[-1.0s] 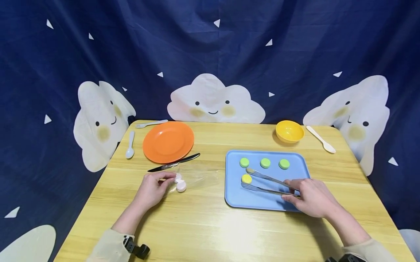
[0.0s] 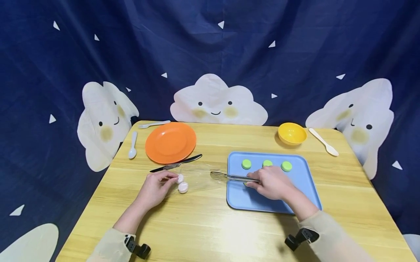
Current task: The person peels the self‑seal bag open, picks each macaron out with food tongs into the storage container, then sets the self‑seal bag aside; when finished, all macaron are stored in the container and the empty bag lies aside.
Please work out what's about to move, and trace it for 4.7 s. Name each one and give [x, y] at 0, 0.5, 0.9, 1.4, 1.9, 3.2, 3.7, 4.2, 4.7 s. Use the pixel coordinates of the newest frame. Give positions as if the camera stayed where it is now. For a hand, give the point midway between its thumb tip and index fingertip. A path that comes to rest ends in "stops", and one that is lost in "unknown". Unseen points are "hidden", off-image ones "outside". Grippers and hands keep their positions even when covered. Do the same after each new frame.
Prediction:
metal food tongs: [236, 178] [218, 176] [207, 182] [203, 185] [210, 183] [283, 180] [295, 187] [298, 186] [268, 183]
pale pink macaron: [183, 187] [183, 187] [183, 187] [180, 189] [187, 186] [254, 173] [268, 179] stops
right hand: [247, 185] [228, 183] [217, 185] [214, 187] [224, 186] [293, 185] [308, 193] [309, 192] [279, 190]

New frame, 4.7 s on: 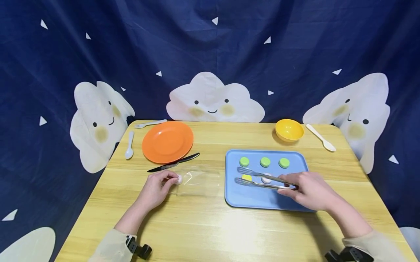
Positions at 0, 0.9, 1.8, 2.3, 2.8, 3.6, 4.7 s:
metal food tongs: [266, 181] [218, 179] [205, 180] [205, 181] [218, 181] [262, 176] [312, 186]
pale pink macaron: [178, 178] [178, 178] [178, 178] [182, 181] [195, 180] [236, 170] [284, 176]
right hand: [276, 187] [229, 186] [214, 188] [215, 189] [231, 188] [273, 183] [326, 199]

